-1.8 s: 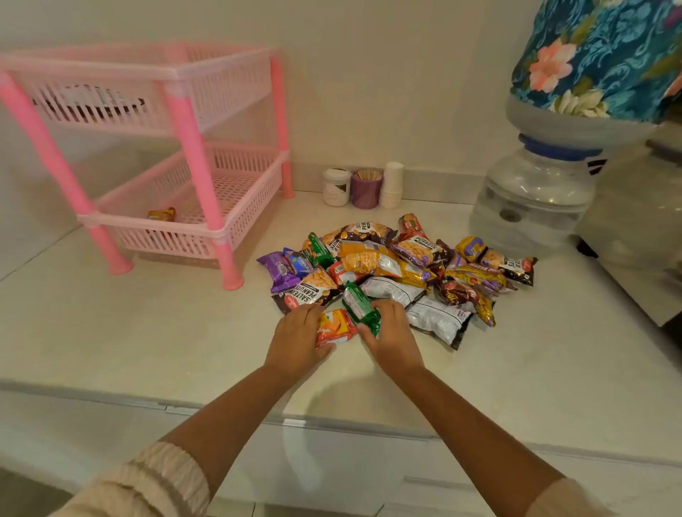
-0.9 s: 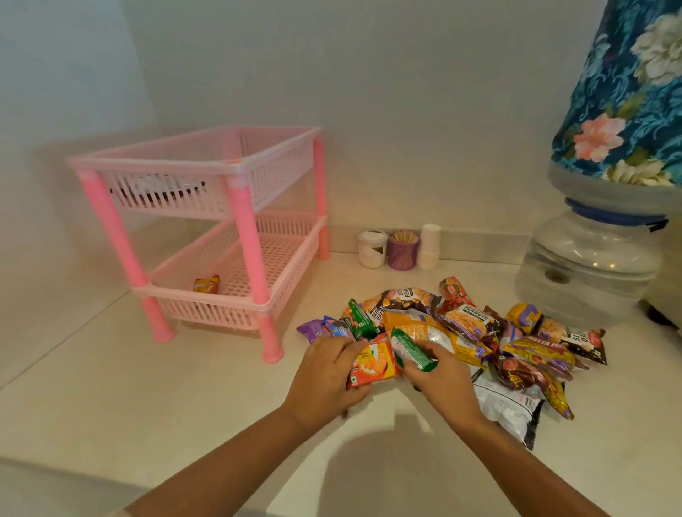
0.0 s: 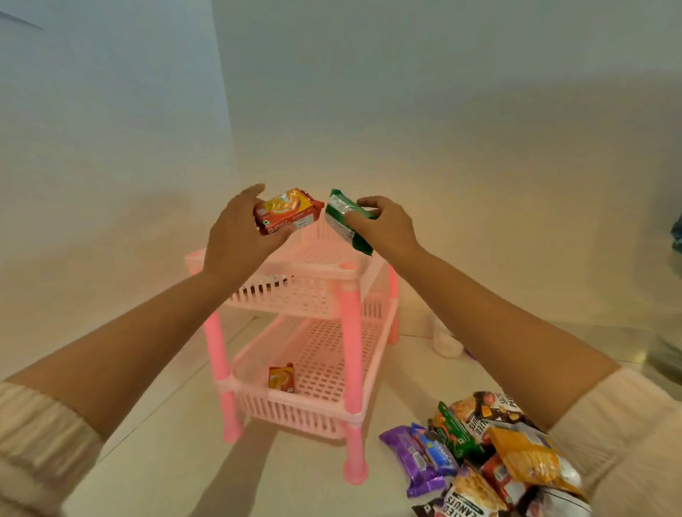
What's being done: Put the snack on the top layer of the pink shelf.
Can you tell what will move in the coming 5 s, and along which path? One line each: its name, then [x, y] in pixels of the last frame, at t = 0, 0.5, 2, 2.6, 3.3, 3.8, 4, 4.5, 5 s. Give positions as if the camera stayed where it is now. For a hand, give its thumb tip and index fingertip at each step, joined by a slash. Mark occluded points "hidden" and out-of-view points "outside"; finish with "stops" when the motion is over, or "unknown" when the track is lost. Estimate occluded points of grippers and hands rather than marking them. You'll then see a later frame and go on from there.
green biscuit pack: [350, 221] [325, 251] [324, 278] stops
salted peanuts packet: [465, 501] [465, 501] [465, 501] [465, 501] [473, 509] [492, 488] [488, 433] [438, 289] [308, 206]
white-backed snack packet: [559, 504] [559, 504] [559, 504] [559, 504] [554, 510] [561, 504] [551, 483] [481, 303] [359, 208]
left hand: [292, 225]/[263, 184] [291, 254]/[272, 249] [317, 346]/[305, 301] outside/[446, 460] outside/[463, 474] outside/[491, 457] [497, 461]/[483, 405] [431, 306]/[430, 257] [310, 217]/[300, 184]
right hand: [346, 213]/[359, 198] [318, 258]/[330, 244] [375, 315]/[374, 289] outside/[546, 491] outside [593, 515]/[584, 478] [586, 492]/[578, 454] [488, 305]/[490, 281] [380, 212]/[388, 192]

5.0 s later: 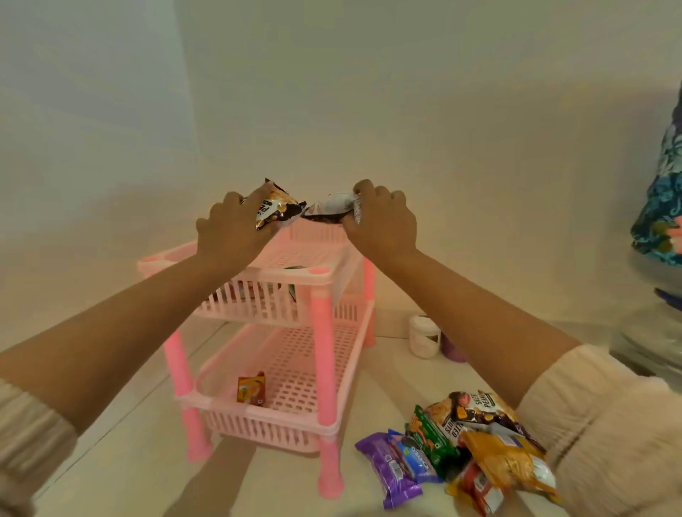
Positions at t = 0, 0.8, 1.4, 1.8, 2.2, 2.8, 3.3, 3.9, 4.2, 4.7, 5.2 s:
salted peanuts packet: [276, 206] [270, 260] [267, 264] stops
white-backed snack packet: [331, 208] [318, 262] stops
golden-orange snack packet: [511, 463] [511, 463] [511, 463] [511, 463] [511, 463] [518, 462] [517, 459] [516, 460] [513, 448] [488, 327] [335, 190]
maroon snack packet with white back: outside outside outside outside outside outside outside outside outside [599, 398] [420, 224]
left hand: [278, 217]/[267, 182] [268, 266]/[259, 239] [278, 226]/[252, 218] [364, 249]/[343, 232] [427, 333]/[408, 311] [552, 479]/[506, 419] [539, 483]/[500, 425] [524, 472]/[497, 431] [525, 460]/[501, 424] [491, 331]/[477, 295] [326, 195]/[314, 176]
right hand: [353, 213]/[361, 191] [309, 263]/[317, 246] [313, 219]/[302, 229] [382, 287]/[369, 267] [518, 379]/[506, 364] outside/[648, 492] outside/[631, 494] outside/[641, 513] outside/[650, 504] [596, 377]/[580, 351] [431, 212]/[421, 185]

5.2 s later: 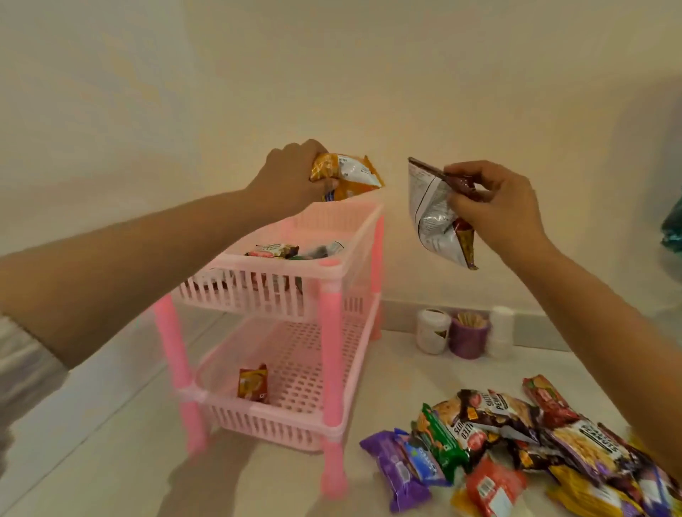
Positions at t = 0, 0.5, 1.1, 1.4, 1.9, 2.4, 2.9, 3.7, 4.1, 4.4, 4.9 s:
golden-orange snack packet: [345, 175] [253, 225] [273, 239] [269, 243] [258, 244] stops
maroon snack packet with white back: [441, 213] [321, 201] [297, 228] [297, 238] [318, 233] stops
salted peanuts packet: [589, 448] [589, 448] [589, 448] [589, 448] [589, 448] [589, 448] [589, 448] [608, 442] [596, 451] [592, 448] [596, 395]
left hand: [337, 180]/[324, 158] [245, 226]/[232, 210] [267, 248]/[254, 231] [267, 253]/[258, 240] [267, 224]/[256, 199] [388, 191]/[372, 157] [530, 265]/[509, 231] [666, 471]/[592, 411] [625, 480]/[590, 422] [611, 468]/[589, 422] [591, 406]/[589, 373]
right hand: [454, 201]/[444, 170] [330, 195]/[313, 178] [307, 228]/[300, 221] [303, 229]/[305, 235] [326, 170]/[320, 193] [399, 185]/[385, 201] [618, 227]/[586, 257] outside/[674, 476] outside/[671, 490] outside/[672, 491] outside

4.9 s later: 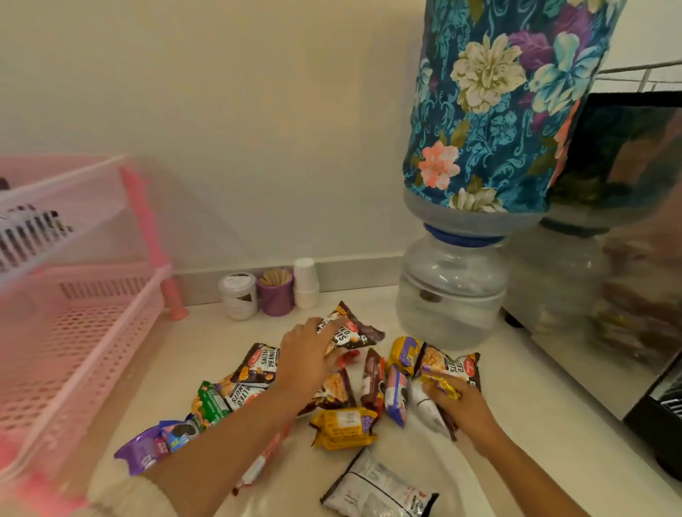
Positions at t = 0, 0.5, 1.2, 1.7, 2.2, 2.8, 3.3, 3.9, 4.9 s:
salted peanuts packet: [346, 330] [231, 190] outside outside outside outside stops
yellow Khatta Meetha packet: [436, 400] [278, 262] outside outside outside outside stops
purple biscuit pack: [142, 450] [142, 450] [142, 450] [142, 450] [142, 450] [142, 450] [142, 450] [142, 450] [146, 485]
left hand: [338, 343]/[339, 312] [227, 209]/[217, 170] outside outside outside outside [109, 486]/[112, 421] [178, 483]/[167, 444] [172, 515]/[165, 472]
right hand: [418, 388]/[414, 377] [280, 249]/[275, 237] outside outside outside outside [154, 425]/[160, 402] outside/[264, 439] [226, 483]/[241, 427]

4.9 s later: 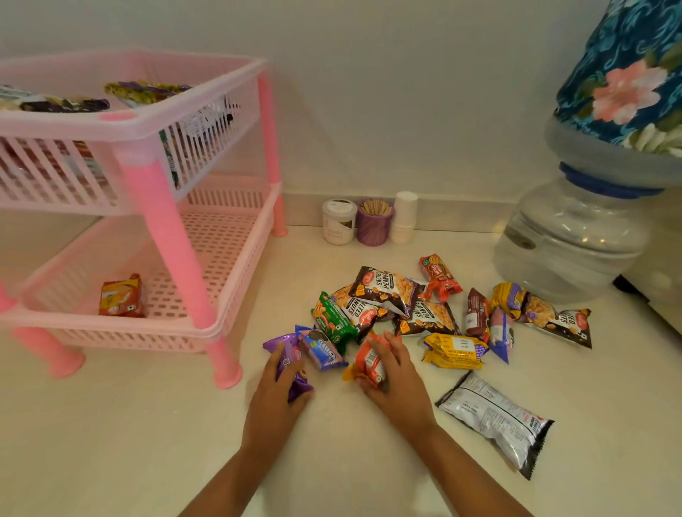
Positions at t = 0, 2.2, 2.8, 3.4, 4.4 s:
purple biscuit pack: [289, 364] [172, 288] [156, 300] stops
red-orange biscuit pack: [372, 360] [196, 289] stops
blue Oreo pack: [321, 348] [321, 348] [321, 348] [321, 348] [316, 399]
silver-white packet with black edges: [496, 421] [496, 421] [496, 421] [496, 421] [439, 397]
left hand: [310, 390]/[300, 357] [185, 298]/[179, 276] [191, 371]/[183, 333] [360, 384]/[341, 362] [344, 408]/[335, 404]
right hand: [357, 375]/[368, 334] [203, 274]/[213, 242] [258, 346]/[269, 307] [448, 412]/[471, 378] [422, 417]/[431, 385]

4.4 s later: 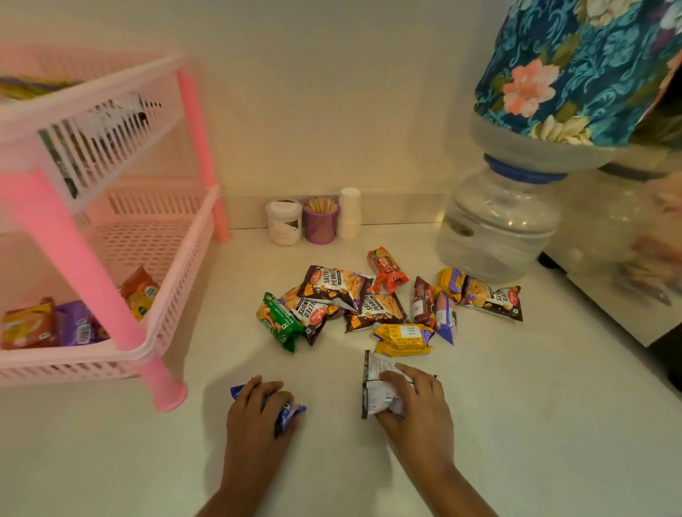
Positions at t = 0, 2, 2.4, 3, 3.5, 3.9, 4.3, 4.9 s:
blue Oreo pack: [271, 406] [71, 283] [64, 286] [47, 294] stops
silver-white packet with black edges: [391, 386] hidden hidden [136, 268] stops
yellow biscuit pack: [404, 339] [404, 339] [404, 339] [404, 339] [404, 339] [404, 339] [404, 339] [388, 339]
left hand: [298, 411]/[290, 408] [85, 295]/[76, 278] [86, 293]/[70, 281] [40, 279]/[41, 277] [179, 432]/[151, 374] [290, 414]/[258, 351] [306, 355]/[265, 308] [304, 340]/[287, 313]

